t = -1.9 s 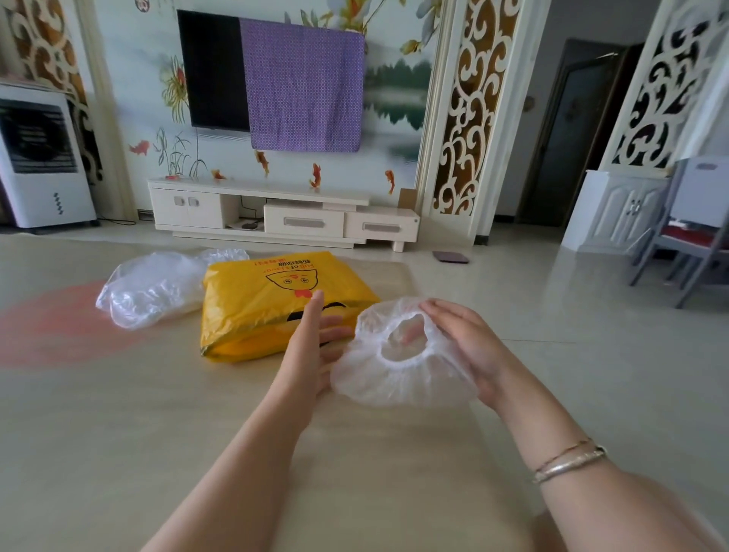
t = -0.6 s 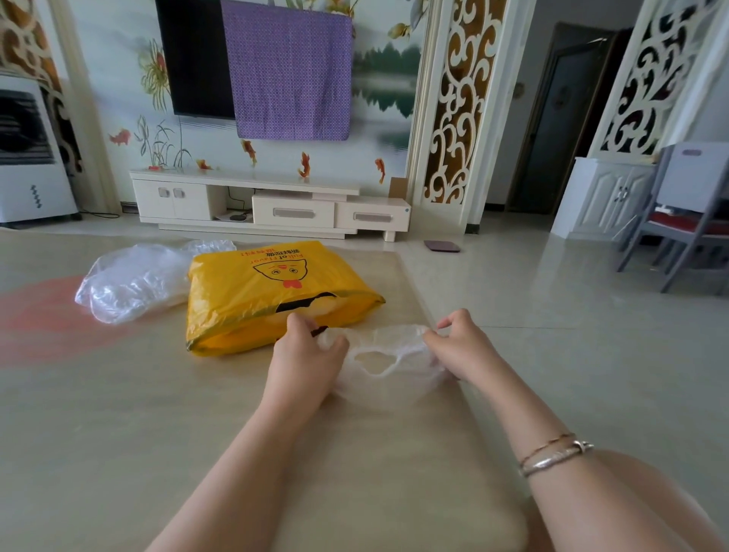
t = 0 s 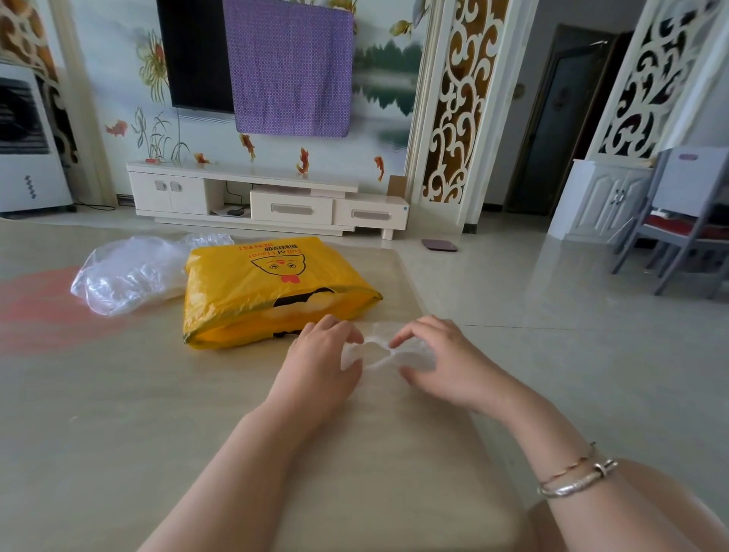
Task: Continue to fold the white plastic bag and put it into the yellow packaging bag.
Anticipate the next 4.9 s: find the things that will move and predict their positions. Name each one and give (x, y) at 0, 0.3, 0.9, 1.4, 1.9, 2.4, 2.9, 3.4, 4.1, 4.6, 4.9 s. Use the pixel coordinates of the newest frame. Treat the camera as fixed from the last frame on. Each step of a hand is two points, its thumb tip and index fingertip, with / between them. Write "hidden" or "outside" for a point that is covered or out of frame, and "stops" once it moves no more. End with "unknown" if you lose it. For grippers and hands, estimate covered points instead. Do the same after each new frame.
translucent white plastic bag: (386, 351) (384, 355) (381, 347) (373, 357) (386, 338) (380, 343) (370, 352) (376, 356) (369, 347) (368, 349) (369, 338)
left hand: (363, 351)/(365, 330) (369, 365)/(358, 342) (338, 329)/(338, 343) (315, 335)/(311, 326) (359, 298)/(363, 301) (374, 325)/(378, 318) (356, 334)/(346, 320) (367, 356)/(366, 349) (353, 348)/(336, 328) (355, 345)/(338, 321) (386, 346)/(355, 309)
right hand: (398, 366)/(388, 342) (413, 390)/(393, 354) (427, 336)/(426, 361) (411, 340)/(426, 334) (416, 313)/(429, 320) (429, 292)/(426, 285) (383, 377)/(372, 339) (391, 380)/(391, 381) (378, 328)/(395, 326) (382, 371)/(364, 351) (383, 354)/(378, 359)

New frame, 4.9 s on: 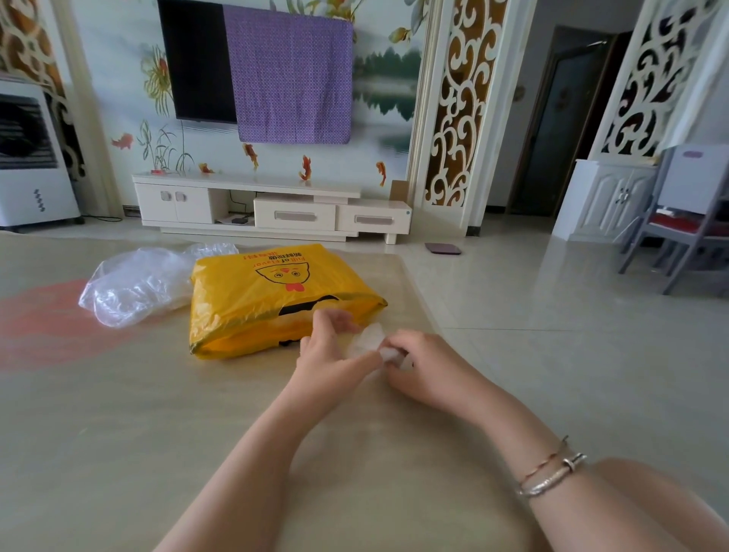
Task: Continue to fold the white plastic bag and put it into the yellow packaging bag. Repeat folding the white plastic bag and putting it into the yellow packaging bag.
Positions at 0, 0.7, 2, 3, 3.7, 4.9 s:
translucent white plastic bag: (375, 346) (377, 361) (233, 332) hidden hidden hidden
translucent white plastic bag: hidden hidden hidden hidden (103, 295) (370, 318)
left hand: (392, 354)/(361, 317) (358, 343)/(351, 334) (204, 326)/(203, 324) (124, 328)/(145, 317) (28, 340)/(50, 324) (364, 324)/(378, 317)
right hand: (389, 362)/(385, 366) (386, 343)/(395, 337) (245, 337)/(229, 330) (245, 326)/(219, 338) (121, 314)/(133, 330) (375, 313)/(378, 309)

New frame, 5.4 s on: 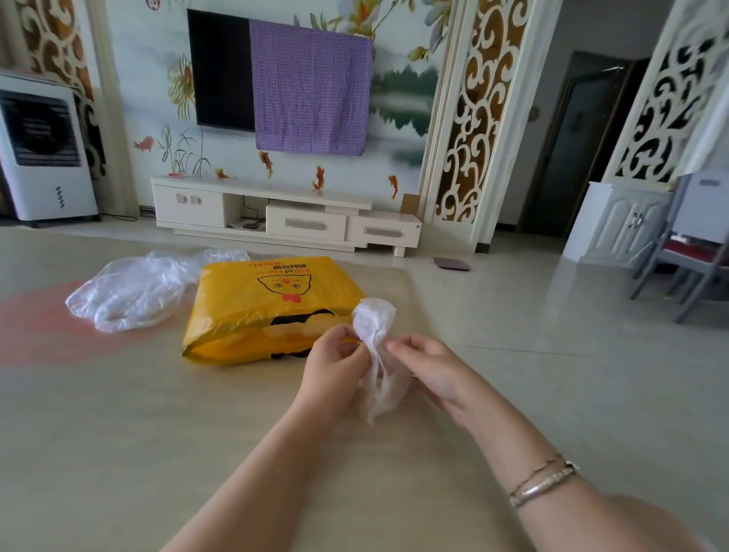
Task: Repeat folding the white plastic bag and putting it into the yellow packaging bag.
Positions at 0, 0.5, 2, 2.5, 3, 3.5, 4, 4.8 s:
translucent white plastic bag: (379, 355) (391, 346) (401, 355) (406, 376) (415, 375) (411, 360) (403, 370) (394, 391)
left hand: (371, 347)/(373, 346) (369, 332)/(366, 338) (340, 333)/(348, 338) (375, 348)/(389, 344) (418, 406)/(395, 344) (384, 362)/(384, 362) (354, 347)/(363, 360) (345, 370)/(348, 358)
right hand: (375, 339)/(381, 352) (415, 328)/(415, 335) (450, 327)/(460, 342) (440, 352)/(448, 334) (451, 395)/(423, 356) (447, 353)/(442, 366) (438, 349)/(443, 365) (429, 372)/(446, 384)

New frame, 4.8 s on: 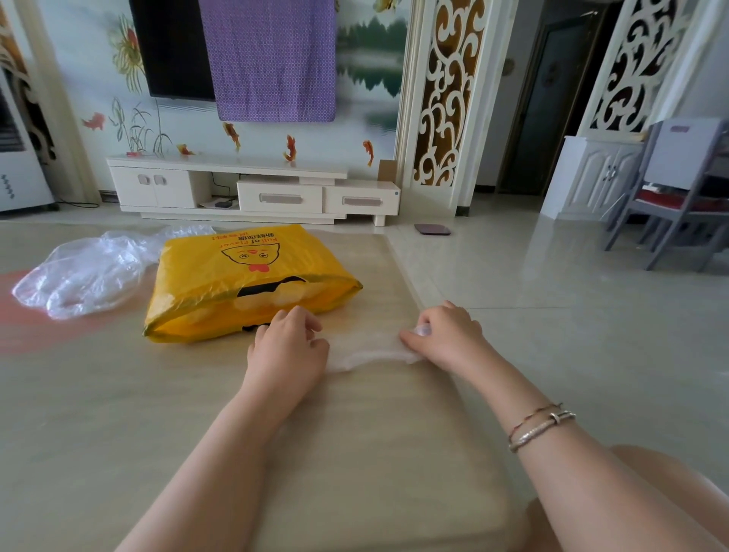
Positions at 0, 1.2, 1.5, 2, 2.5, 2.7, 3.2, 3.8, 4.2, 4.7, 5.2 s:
translucent white plastic bag: (369, 352) (343, 332) (348, 334) (349, 329) (349, 326) (351, 329) (354, 323) (355, 334) (356, 336) (351, 330) (260, 318)
left hand: (318, 336)/(320, 324) (330, 312)/(325, 305) (337, 326)/(318, 310) (331, 315)/(334, 329) (333, 333)/(322, 320) (334, 331)/(324, 318) (356, 313)/(338, 295) (330, 315)/(330, 313) (335, 305)/(337, 290) (314, 315)/(328, 307) (199, 300)/(183, 287)
right hand: (404, 331)/(421, 340) (390, 321)/(387, 280) (368, 359)/(356, 341) (357, 338)/(364, 356) (362, 317)/(362, 309) (356, 357)/(336, 336) (356, 329)/(357, 321) (358, 311)/(365, 318) (352, 320)/(367, 317) (358, 319)/(366, 309) (287, 317)/(263, 321)

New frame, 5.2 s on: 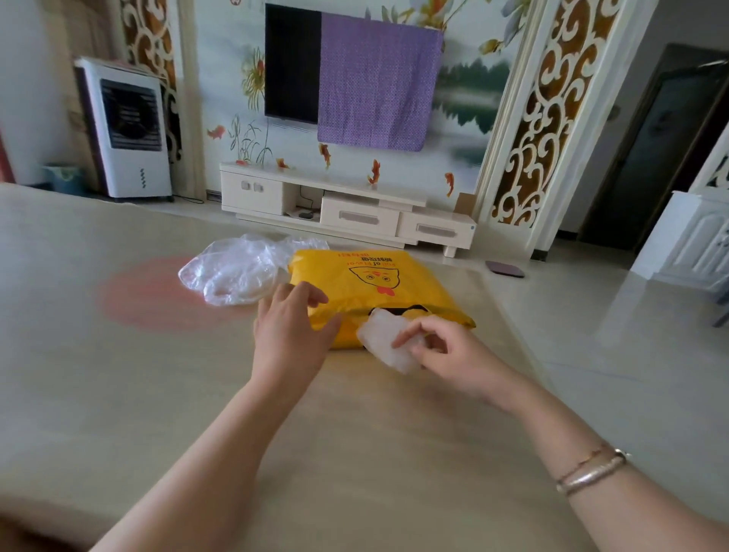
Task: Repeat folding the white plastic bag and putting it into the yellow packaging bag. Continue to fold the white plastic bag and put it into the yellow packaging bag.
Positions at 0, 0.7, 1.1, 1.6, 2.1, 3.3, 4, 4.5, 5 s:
translucent white plastic bag: hidden hidden hidden hidden (213, 273) (461, 328) (508, 332) (526, 379) (510, 371)
yellow packaging bag: (376, 295) (352, 292) (348, 289) (357, 292) stops
left hand: (337, 312)/(324, 298) (300, 330)/(314, 315) (298, 330)/(310, 312) (196, 317)/(208, 307) (175, 316)/(193, 306) (474, 342)/(475, 326) (486, 345)/(476, 333) (485, 311)/(504, 341) (483, 333)/(481, 335)
right hand: (411, 343)/(392, 344) (325, 325)/(332, 324) (348, 335)/(334, 314) (264, 293)/(254, 287) (243, 277)/(235, 281) (495, 337)/(492, 353) (545, 335)/(533, 334) (536, 327)/(532, 336) (533, 333)/(550, 366)

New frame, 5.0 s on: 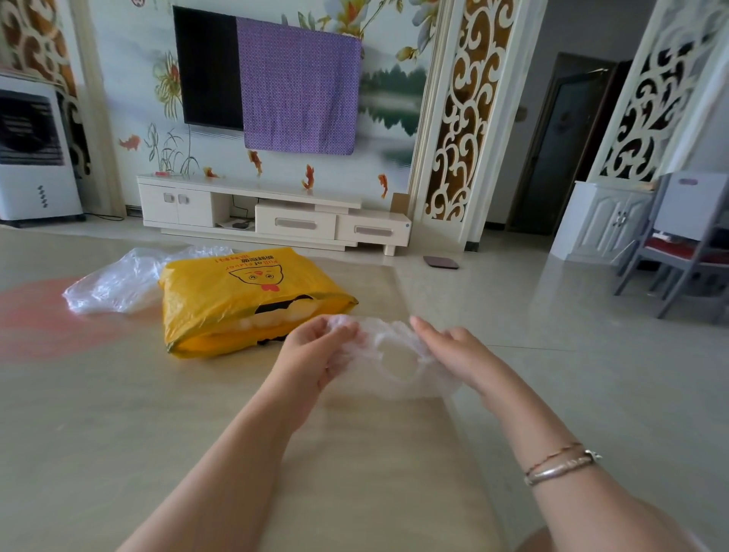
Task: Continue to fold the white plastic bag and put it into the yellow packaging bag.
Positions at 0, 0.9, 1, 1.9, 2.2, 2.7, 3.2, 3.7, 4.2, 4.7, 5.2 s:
translucent white plastic bag: (390, 357) (372, 345) (373, 347) (376, 361) (380, 373) (374, 351) (371, 367) (367, 369) (379, 392) (348, 359) (351, 361)
left hand: (360, 324)/(361, 327) (337, 332)/(328, 332) (331, 344)/(321, 329) (360, 355)/(341, 329) (363, 352)/(352, 343) (341, 350)/(346, 348) (318, 344)/(319, 342) (314, 331)/(314, 326) (400, 346)/(397, 337) (338, 345)/(323, 323) (349, 361)/(349, 367)
right hand: (412, 319)/(429, 348) (421, 338)/(424, 331) (430, 342)/(431, 327) (377, 368)/(383, 325) (384, 403)/(383, 349) (412, 346)/(407, 354) (411, 346)/(419, 359) (410, 353)/(421, 359) (411, 322)/(417, 331) (364, 389)/(355, 356) (361, 382)/(367, 388)

